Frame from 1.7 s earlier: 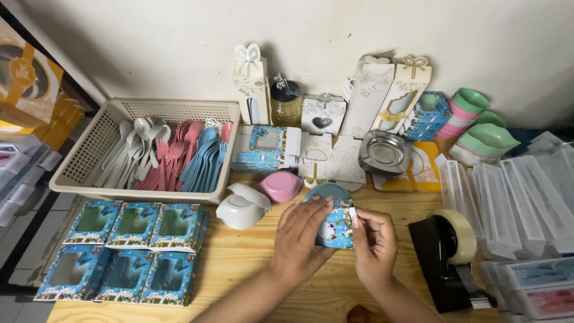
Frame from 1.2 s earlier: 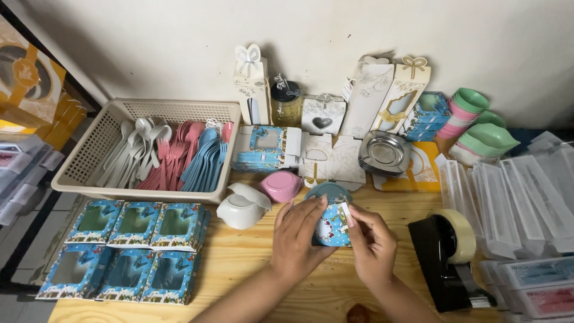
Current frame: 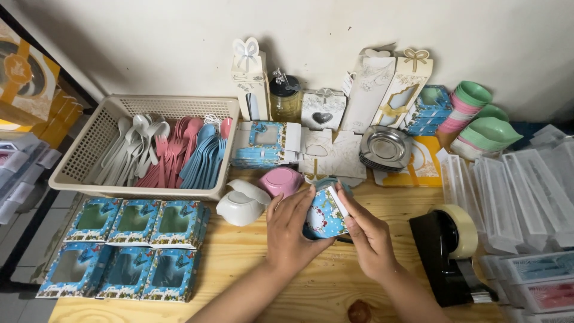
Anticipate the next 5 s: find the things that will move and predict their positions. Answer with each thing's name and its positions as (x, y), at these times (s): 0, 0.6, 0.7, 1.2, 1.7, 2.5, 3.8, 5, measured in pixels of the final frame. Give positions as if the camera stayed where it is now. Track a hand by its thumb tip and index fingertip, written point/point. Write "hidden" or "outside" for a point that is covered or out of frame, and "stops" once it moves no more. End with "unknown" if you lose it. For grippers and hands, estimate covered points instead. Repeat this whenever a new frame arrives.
blue patterned window gift box: (326, 214) (331, 220) (329, 221) (333, 213) (313, 195) (388, 174) (385, 181) (385, 181)
light blue leaf-shaped bowl: (326, 183) (326, 183) (326, 183) (326, 183) (326, 183) (326, 183) (338, 181) (313, 221)
small black thread snips: hidden hidden hidden hidden hidden (347, 239) (349, 244) (359, 223)
left hand: (337, 233)/(313, 190) (341, 240)/(322, 196) (342, 240)/(323, 196) (336, 231)/(323, 200) (307, 201)/(313, 184) (305, 202)/(300, 185) (343, 204)/(337, 162) (334, 247)/(332, 206)
right hand: (348, 221)/(342, 192) (336, 225)/(345, 194) (336, 226)/(343, 196) (339, 228)/(360, 195) (339, 227)/(319, 216) (395, 181)/(418, 166) (348, 247)/(349, 231) (354, 205)/(347, 200)

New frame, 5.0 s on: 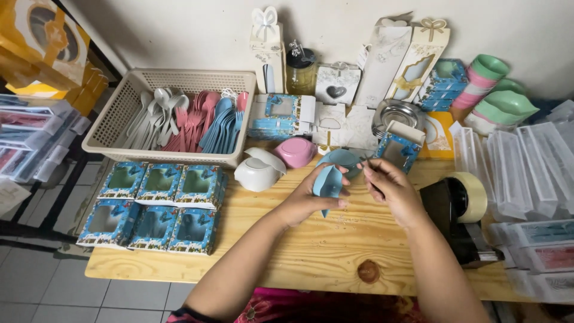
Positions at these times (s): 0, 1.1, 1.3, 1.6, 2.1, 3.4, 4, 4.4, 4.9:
small black thread snips: (373, 179) (364, 183) (360, 187) (359, 188) (357, 186) (366, 186) (368, 188) (379, 184) (361, 184)
left hand: (347, 208)/(346, 172) (345, 204)/(350, 170) (341, 199)/(348, 169) (337, 196)/(345, 168) (331, 198)/(343, 169) (335, 200)/(346, 172) (338, 204)/(349, 178) (342, 205)/(353, 178) (337, 194)/(340, 165)
right hand: (367, 172)/(361, 167) (353, 180)/(353, 168) (347, 181)/(346, 166) (345, 184)/(345, 165) (345, 181)/(344, 166) (350, 178)/(358, 156) (344, 183)/(350, 171) (360, 171)/(355, 180) (356, 181)/(361, 160)

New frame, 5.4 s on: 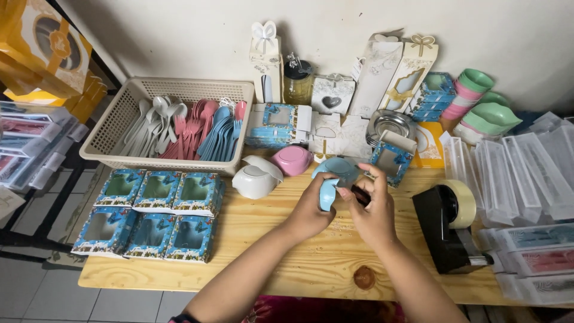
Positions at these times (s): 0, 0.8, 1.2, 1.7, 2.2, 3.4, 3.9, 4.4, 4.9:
light blue leaf-shaped bowl: (327, 194) (329, 199) (328, 199) (329, 204) (331, 203) (323, 204) (321, 203) (325, 206) (325, 207)
small black thread snips: (358, 193) (372, 184) (361, 188) (363, 190) (369, 190) (359, 191) (353, 196) (356, 192) (360, 193)
left hand: (330, 205)/(339, 177) (340, 197)/(346, 180) (346, 195)/(345, 183) (346, 207)/(349, 192) (350, 214)/(352, 201) (342, 200)/(343, 189) (341, 197)/(341, 192) (345, 201)/(344, 196) (346, 205)/(346, 200)
right hand: (343, 189)/(360, 165) (373, 174)/(360, 168) (348, 186)/(342, 179) (347, 191)/(347, 181) (354, 180)/(355, 172) (356, 192)/(349, 173) (345, 199)/(349, 165) (349, 193)/(358, 161) (349, 195)/(361, 159)

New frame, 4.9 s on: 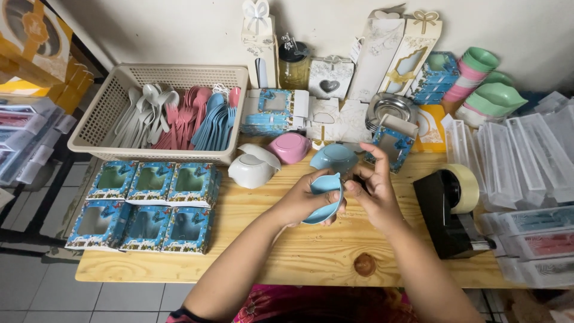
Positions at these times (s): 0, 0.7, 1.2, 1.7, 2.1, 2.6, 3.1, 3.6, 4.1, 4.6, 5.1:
light blue leaf-shaped bowl: (324, 197) (324, 199) (322, 199) (326, 200) (335, 205) (325, 181) (326, 184) stops
small black thread snips: (359, 182) (359, 184) (357, 184) (379, 171) (370, 180) (358, 178) (347, 176) (344, 177) (348, 179) (349, 182) (355, 182)
left hand: (345, 195)/(345, 190) (345, 196)/(345, 190) (342, 198)/(343, 191) (345, 198)/(344, 192) (345, 203)/(351, 183) (338, 199)/(341, 166) (337, 199)/(341, 166) (333, 200)/(339, 168) (334, 201)/(341, 173) (333, 203)/(342, 178) (329, 199)/(341, 174)
right hand: (348, 184)/(360, 147) (347, 186)/(360, 144) (344, 186)/(358, 143) (363, 173)/(362, 153) (349, 174)/(346, 173) (352, 172)/(347, 156) (344, 179)/(339, 156) (344, 180)/(336, 156) (344, 183)/(344, 169) (347, 183)/(343, 172) (352, 180)/(343, 178)

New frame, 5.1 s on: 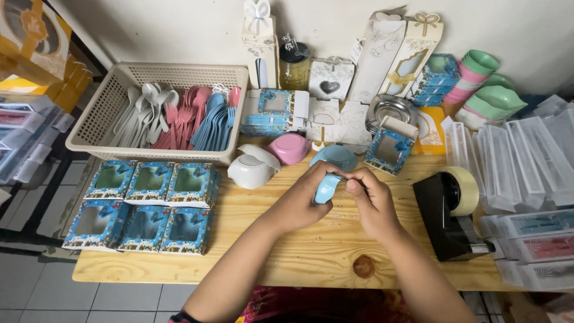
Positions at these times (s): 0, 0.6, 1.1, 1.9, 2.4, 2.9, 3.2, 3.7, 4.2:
light blue leaf-shaped bowl: (327, 188) (316, 181) (321, 178) (325, 186) (325, 185) (324, 186) (326, 188) (320, 202) (315, 220)
small black thread snips: (356, 182) (346, 183) (357, 175) (353, 183) (351, 179) (351, 183) (351, 182) (363, 182) (351, 197)
left hand: (329, 199)/(342, 174) (330, 187)/(334, 161) (331, 189)/(332, 161) (328, 198)/(340, 170) (328, 197)/(338, 169) (324, 195)/(336, 171) (322, 195)/(336, 171) (323, 199)/(340, 182) (320, 213)/(342, 225)
right hand: (352, 179)/(344, 177) (353, 171)/(345, 178) (353, 173)/(348, 165) (349, 182)/(342, 177) (350, 181)/(342, 177) (348, 184)/(340, 180) (348, 182)/(340, 183) (359, 184)/(355, 170) (350, 200)/(341, 190)

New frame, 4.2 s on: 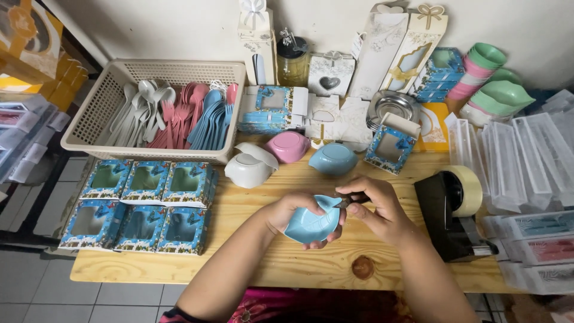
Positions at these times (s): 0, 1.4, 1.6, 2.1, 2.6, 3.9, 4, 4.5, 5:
light blue leaf-shaped bowl: (314, 222) (307, 232) (305, 236) (324, 194) (321, 184) (322, 186) (323, 186) (322, 187) (319, 203)
small black thread snips: (351, 198) (348, 213) (347, 218) (357, 180) (350, 184) (349, 183) (349, 183) (354, 184) (368, 169)
left hand: (319, 214)/(341, 227) (316, 230)/(327, 235) (315, 238)/(330, 240) (329, 209)/(347, 180) (322, 194)/(336, 172) (323, 194)/(337, 172) (324, 195)/(337, 174) (325, 199)/(341, 180) (322, 202)/(344, 187)
right hand: (349, 202)/(340, 192) (345, 218)/(339, 214) (342, 220)/(338, 220) (350, 183)/(346, 169) (342, 186)/(341, 173) (344, 185)/(344, 172) (344, 185)/(344, 172) (353, 181)/(347, 182) (372, 173)/(364, 159)

